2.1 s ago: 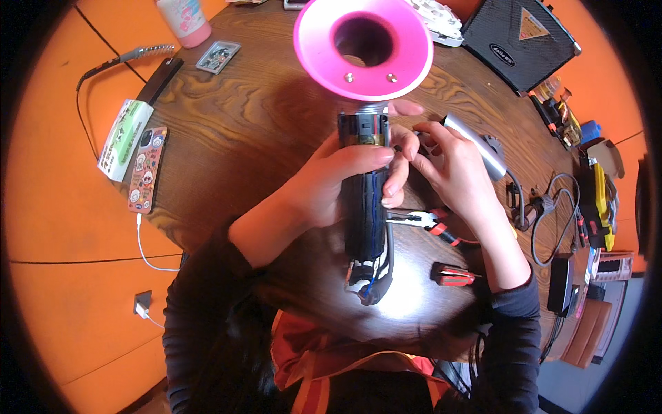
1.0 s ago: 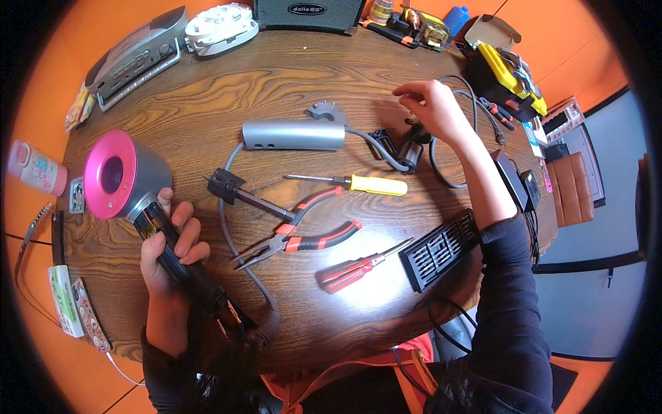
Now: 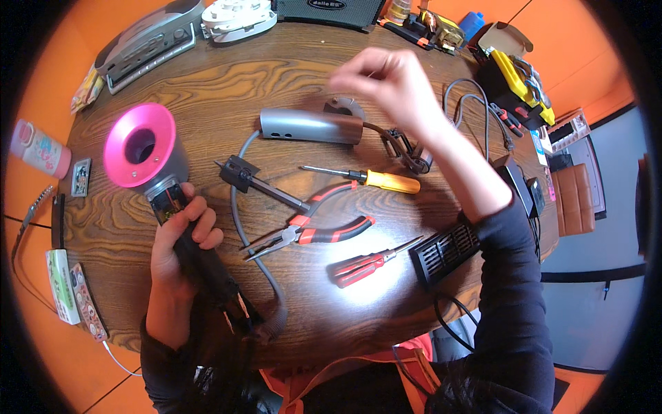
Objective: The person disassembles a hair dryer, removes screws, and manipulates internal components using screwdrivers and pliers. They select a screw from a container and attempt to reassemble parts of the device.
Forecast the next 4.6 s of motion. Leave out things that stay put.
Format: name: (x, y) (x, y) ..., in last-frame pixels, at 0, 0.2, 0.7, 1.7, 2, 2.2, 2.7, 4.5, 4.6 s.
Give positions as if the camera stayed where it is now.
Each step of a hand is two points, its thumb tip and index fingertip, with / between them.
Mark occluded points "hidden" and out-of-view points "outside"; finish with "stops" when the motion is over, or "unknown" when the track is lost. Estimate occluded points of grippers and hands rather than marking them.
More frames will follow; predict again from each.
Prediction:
pink and gray hair dryer: (168, 199) (177, 204) (183, 208) (181, 198) (184, 198) (186, 197) (180, 195) stops
red-handled screwdriver: (368, 265) (368, 265) (368, 265) (368, 265) (367, 266) (409, 134) (338, 262) (338, 268) (338, 268)
tiny metal screw: (331, 83) (233, 206) (209, 218) (220, 205) (223, 207) (227, 202) (220, 196) (212, 200) (212, 199)
left hand: (179, 216)/(188, 182) (194, 226)/(198, 195) (212, 228)/(205, 199) (206, 213)/(205, 188) (208, 212)/(213, 191) (212, 214)/(212, 186) (208, 208)/(209, 182) (196, 208)/(198, 187) (197, 207)/(199, 186)
right hand: (337, 83)/(331, 80) (254, 216)/(251, 207) (239, 237)/(241, 223) (386, 269)/(381, 245) (383, 264)/(374, 246) (419, 148)/(425, 75) (359, 272)/(339, 244) (374, 181)/(367, 171) (363, 183)/(349, 173)

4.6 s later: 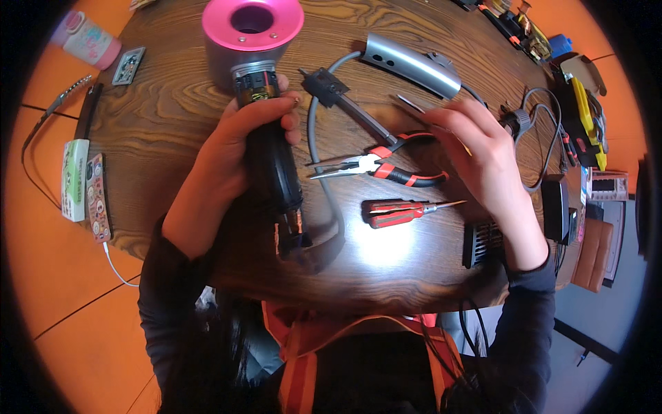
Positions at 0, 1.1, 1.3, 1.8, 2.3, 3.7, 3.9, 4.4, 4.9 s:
pink and gray hair dryer: (257, 85) (255, 81) (256, 80) (256, 81) (258, 81) (248, 80) (234, 83) (237, 90) (240, 92)
slim gray precision screwdriver: (360, 115) (355, 134) (400, 48) (406, 73) (394, 71) outside outside outside outside
tiny metal screw: (297, 99) (304, 88) (308, 89) (310, 94) (312, 96) (332, 1) outside outside hidden
left hand: (280, 101)/(283, 84) (289, 94)/(292, 78) (293, 95)/(293, 75) (292, 96)/(295, 76) (294, 98)/(297, 76) (276, 92)/(285, 76) (262, 87)/(266, 78) (264, 100)/(260, 92) (264, 105)/(262, 96)
right hand: (447, 140)/(440, 124) (368, 119)/(349, 115) (399, 63)/(393, 41) (434, 72)/(431, 38) (417, 73)/(414, 39) outside outside outside outside

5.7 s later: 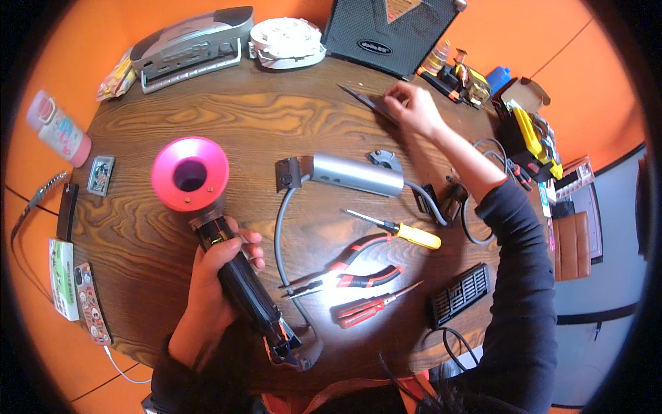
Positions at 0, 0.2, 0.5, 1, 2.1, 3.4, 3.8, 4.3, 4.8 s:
gray C-shaped plastic piece: (385, 159) (385, 159) (385, 159) (383, 156) (358, 67) (391, 205) (353, 121) (361, 145) (351, 131)
left hand: (233, 241)/(231, 227) (224, 236)/(226, 219) (219, 231)/(223, 215) (223, 234)/(225, 217) (237, 242)/(233, 227) (233, 237)/(231, 221) (230, 234)/(230, 219) (232, 236)/(232, 221) (240, 238)/(241, 224)
right hand: (388, 100)/(389, 96) (425, 106)/(419, 97) (473, 176)/(466, 166) (396, 177)/(395, 149) (357, 72)/(373, 78) (401, 201)/(402, 183) (364, 129)/(363, 113) (394, 115)/(389, 101) (352, 142)/(350, 134)

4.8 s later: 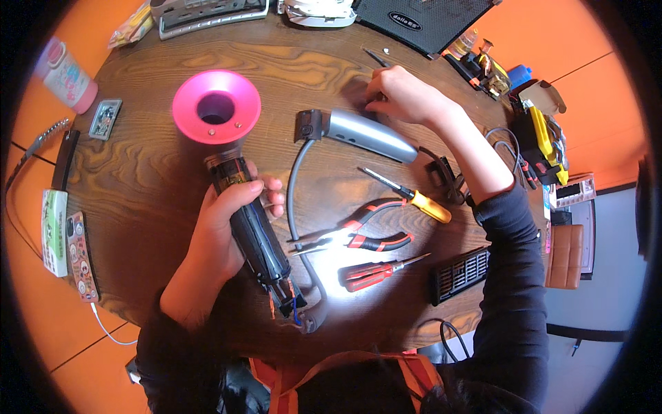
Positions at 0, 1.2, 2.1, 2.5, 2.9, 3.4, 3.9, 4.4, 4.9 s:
pink and gray hair dryer: (229, 171) (246, 176) (246, 173) (244, 170) (244, 168) (243, 168) (257, 172) (255, 170) (247, 168)
gray C-shaped plastic piece: (372, 97) hidden hidden hidden (382, 112) stops
tiny metal screw: hidden hidden hidden hidden hidden (391, 80) (307, 191) (294, 186) (286, 183)
left hand: (254, 184)/(255, 171) (209, 162)/(272, 163) (235, 158)/(270, 172) (235, 155)/(270, 169) (265, 173)/(271, 166) (268, 178)/(275, 162) (293, 189)/(289, 172) (288, 185)/(285, 174) (277, 186)/(279, 164)
right hand: (373, 106)/(371, 99) (385, 94)/(385, 92) (371, 102)/(371, 97) (369, 113)/(369, 112) (376, 79)/(380, 78) (391, 88)/(390, 87) (325, 190)/(334, 166) (313, 195)/(308, 180) (435, 188)/(429, 178)

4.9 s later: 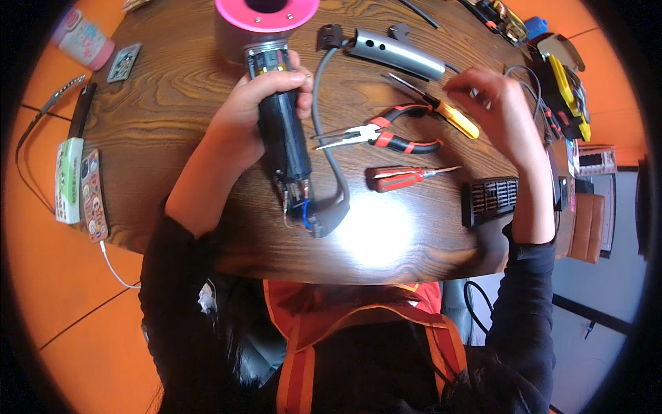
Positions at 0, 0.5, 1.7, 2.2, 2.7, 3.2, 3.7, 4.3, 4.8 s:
pink and gray hair dryer: (269, 62) (263, 63) (250, 61) (248, 63) (260, 62) (265, 65) (256, 60) stops
red-handled screwdriver: (407, 178) (407, 178) (407, 178) (396, 187) (445, 28) (398, 23) (408, 189) (398, 189) (398, 189)
tiny metal screw: (308, 76) (292, 79) (269, 81) (280, 78) (291, 76) (300, 80) (286, 77) (284, 78) (278, 80)
left hand: (299, 75)/(300, 61) (289, 76)/(293, 60) (264, 78)/(271, 63) (262, 77)/(269, 65) (283, 74)/(291, 62) (291, 79)/(298, 63) (274, 77)/(283, 64) (272, 78)/(281, 65) (270, 78)/(277, 63)
right hand: (458, 94)/(451, 85) (453, 121)/(451, 107) (434, 164)/(433, 143) (412, 192)/(408, 175) (450, 39)/(475, 10) (403, 27)/(434, 5) (426, 188)/(383, 167) (500, 120)/(495, 104) (509, 111)/(504, 96)

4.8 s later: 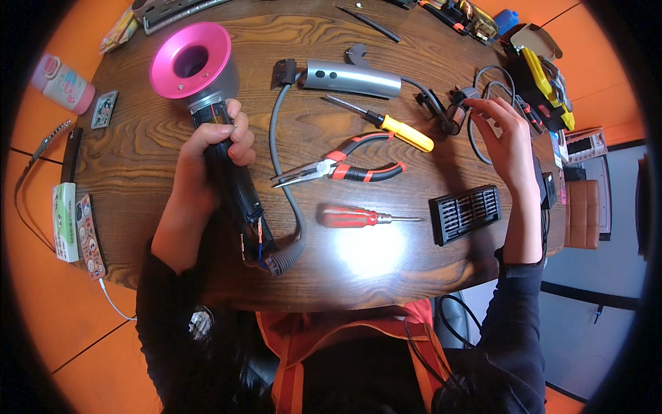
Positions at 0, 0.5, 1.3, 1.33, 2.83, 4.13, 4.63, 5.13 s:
pink and gray hair dryer: (210, 112) (207, 111) (213, 116) (213, 115) (229, 122) hidden (241, 128) (243, 130)
slim gray precision screwdriver: (370, 24) (370, 24) (374, 26) (380, 27) (332, 112) (333, 122) stops
tiny metal screw: (234, 127) hidden hidden hidden (259, 138) hidden (269, 152) (270, 154)
left hand: (225, 128)/(232, 110) (221, 130)/(227, 113) (231, 131)/(236, 115) (231, 131)/(237, 114) (250, 135)/(259, 119) unknown
right hand: (478, 118)/(471, 103) (483, 124)/(474, 107) (389, 38)/(394, 33) (392, 38)/(397, 34) (417, 86)/(389, 91) (410, 83)/(382, 90) (410, 83)/(385, 91) (408, 87)/(376, 82)

